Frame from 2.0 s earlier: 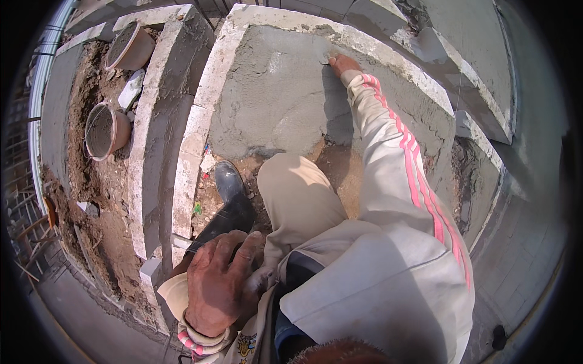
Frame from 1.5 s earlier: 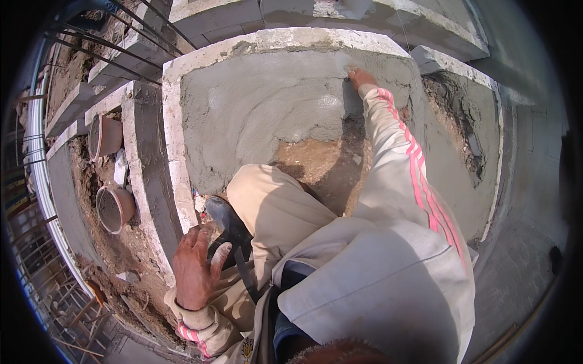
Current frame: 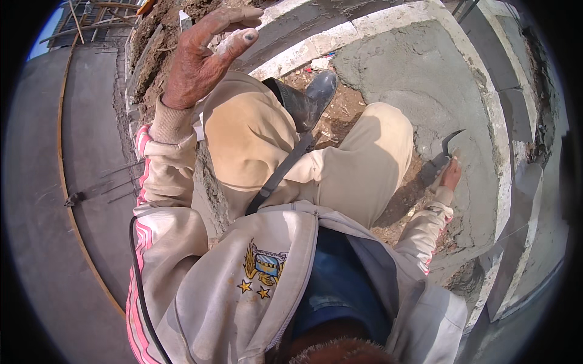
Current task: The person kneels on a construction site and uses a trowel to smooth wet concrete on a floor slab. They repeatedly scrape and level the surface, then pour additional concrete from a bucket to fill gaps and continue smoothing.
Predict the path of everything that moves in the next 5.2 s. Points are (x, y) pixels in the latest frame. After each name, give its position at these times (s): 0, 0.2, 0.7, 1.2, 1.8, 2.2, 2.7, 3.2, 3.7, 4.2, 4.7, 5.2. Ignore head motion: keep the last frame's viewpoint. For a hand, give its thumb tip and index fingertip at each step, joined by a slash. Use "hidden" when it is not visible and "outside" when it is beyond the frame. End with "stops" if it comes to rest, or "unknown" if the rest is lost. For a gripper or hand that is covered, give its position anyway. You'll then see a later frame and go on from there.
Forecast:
pointed steel trowel with wooden handle: (456, 147) (471, 139) (529, 109) (404, 192) (399, 196) (396, 199) (391, 202) (391, 202) (391, 202) (391, 202) (391, 202) (394, 198)
claw hammer with dark handle: hidden (237, 181) (282, 189) (280, 170) (270, 14) (459, 185) (456, 192) (456, 188) (454, 220) (435, 227) (447, 231) (458, 101)
left hand: (251, 36)/(258, 15) (203, 94)/(203, 85) (276, 185)/(274, 195) (248, 173)/(247, 175) (278, 42)/(273, 31) (331, 106)/(363, 84) (342, 97)/(363, 80) (339, 87)/(356, 70) (336, 79)/(348, 62) (360, 96)/(376, 81) (428, 74)/(437, 49) (386, 14)/(397, 22)
right hand: (453, 156)/(445, 160) (424, 140)/(418, 140) (507, 123)/(518, 127) (396, 202)/(399, 199) (399, 69)/(370, 67) (475, 185)/(475, 179) (451, 199)/(446, 207) (451, 198)/(446, 205) (447, 228)/(439, 226) (429, 240)/(422, 242) (435, 233)/(424, 233) (439, 130)/(438, 112)

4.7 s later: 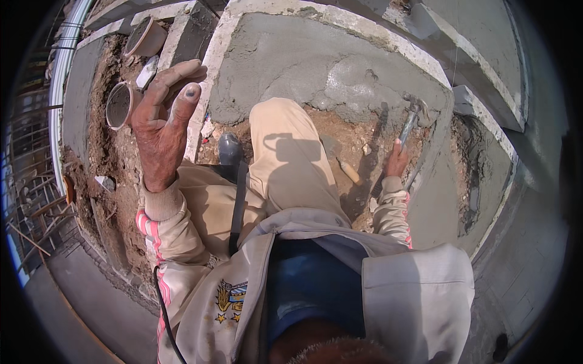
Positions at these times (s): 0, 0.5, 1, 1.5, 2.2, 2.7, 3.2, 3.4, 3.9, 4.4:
pointed steel trowel with wooden handle: (340, 161) (341, 157) (341, 154) (327, 155) (312, 155) stops
claw hammer with dark handle: (407, 128) (184, 101) (117, 174) (122, 185) hidden hidden hidden hidden hidden hidden
long white hand float: (206, 212) (206, 212) (206, 212) (206, 212) (206, 212) (186, 206) (193, 114) (206, 57) (258, 111) (258, 85)
left hand: (198, 88)/(196, 66) (161, 86)/(175, 77) (77, 159)/(84, 153) (61, 185)/(63, 173) (251, 222)/(246, 225) (216, 227)/(215, 230) (144, 100)/(131, 94) (137, 132)/(126, 117) (135, 168)/(127, 159) (144, 151)/(139, 137)
right hand: (397, 141)/(390, 150) (277, 89)/(272, 79) (339, 167)/(346, 156) (335, 135)/(337, 130) (333, 102)/(334, 100) (274, 88)/(280, 83) (142, 77)/(137, 71) (187, 60)/(195, 54) (279, 120)/(275, 108) (272, 98)/(274, 87)

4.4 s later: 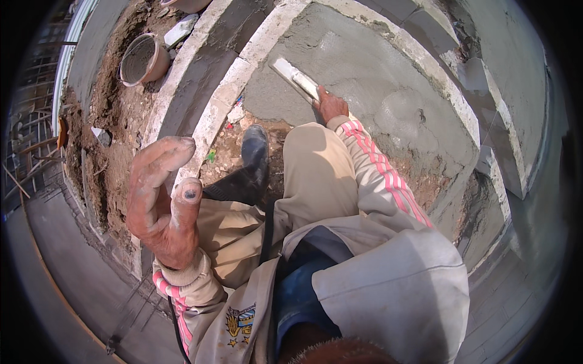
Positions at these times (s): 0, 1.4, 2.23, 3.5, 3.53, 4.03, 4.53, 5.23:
long white hand float: (303, 85) (422, 164) (430, 188) (408, 124) (404, 120) (367, 104) (370, 92) (423, 139)
left hand: (194, 181)/(184, 153) (219, 147)/(223, 119) (242, 118)/(247, 103) (220, 123)/(217, 106) (219, 124)/(217, 107) (211, 140)/(210, 121) (229, 147)/(223, 126) (255, 148)/(252, 127)
right hand: (315, 104)/(321, 93) (425, 161)/(432, 167) (429, 191)/(436, 194) (411, 127)/(422, 126) (408, 124)/(419, 123) (369, 116)/(383, 108) (367, 95)/(384, 91) (421, 143)/(433, 143)

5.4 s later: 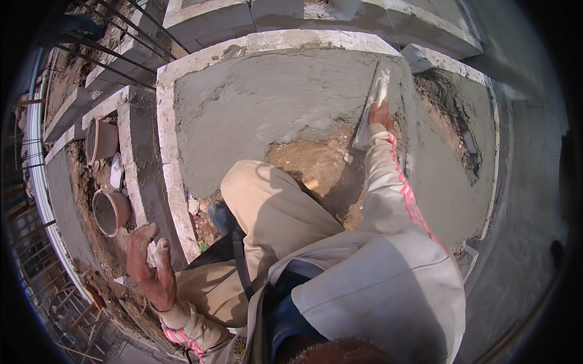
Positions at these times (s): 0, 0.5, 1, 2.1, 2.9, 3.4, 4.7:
long white hand float: (376, 100) (313, 102) (274, 107) (231, 96) (222, 95) (217, 111) (245, 157)
left hand: (161, 240)/(153, 230) (162, 242)/(152, 230) (163, 250)/(154, 238) (166, 272)/(150, 261) (173, 275)/(151, 259) (176, 278)/(153, 263) (178, 283)/(160, 274)
right hand: (372, 103)/(383, 98) (311, 103)/(321, 92) (273, 116)/(279, 98) (236, 99)/(236, 85) (229, 101)/(224, 86) (225, 115)/(219, 101) (258, 154)/(244, 145)

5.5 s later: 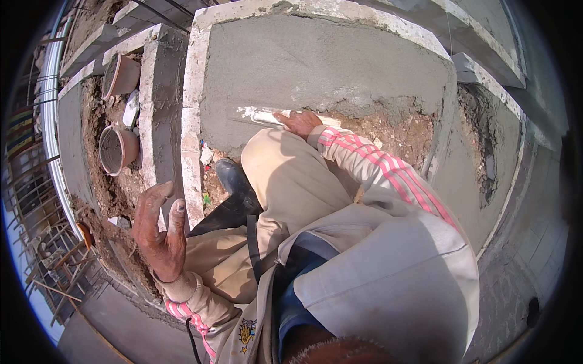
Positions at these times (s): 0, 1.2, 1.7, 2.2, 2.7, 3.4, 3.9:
long white hand float: (278, 118) (282, 72) (358, 88) (293, 54) (367, 72) (411, 113) (423, 129)
left hand: (179, 201)/(170, 187) (187, 169)/(180, 158) (184, 169)/(178, 157) (189, 173)/(180, 161) (201, 156)/(195, 141) (205, 152)/(199, 140) (217, 138)/(210, 126)
right hand: (289, 128)/(280, 112) (289, 88)/(290, 71) (356, 102)/(366, 88) (299, 72)/(303, 55) (365, 86)/(377, 76) (406, 121)/(419, 116) (418, 140)/(429, 131)

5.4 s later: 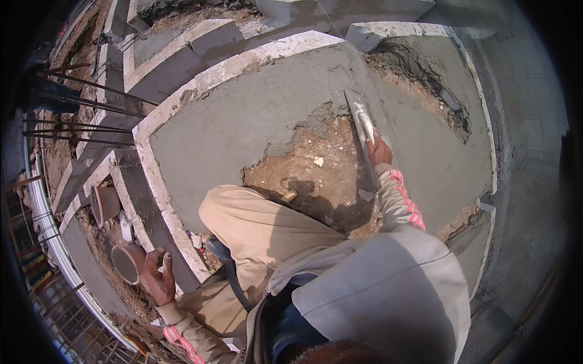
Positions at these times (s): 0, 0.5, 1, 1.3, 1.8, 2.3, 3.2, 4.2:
long white hand float: (365, 132) (335, 91) (263, 125) (271, 175) (271, 165) (235, 114) (270, 130) (310, 110)
left hand: (168, 256)/(163, 252) (173, 254)/(167, 249) (178, 251)/(172, 246) (177, 257)/(170, 252) (178, 274)/(169, 268) (176, 286)/(164, 279) (173, 277)/(167, 272) (176, 267)/(168, 260)
right hand: (369, 138)/(375, 125) (337, 95)/(343, 84) (272, 136)/(271, 119) (286, 178)/(278, 163) (281, 165)/(278, 154) (236, 116)/(240, 103) (279, 139)/(278, 125) (316, 125)/(322, 110)

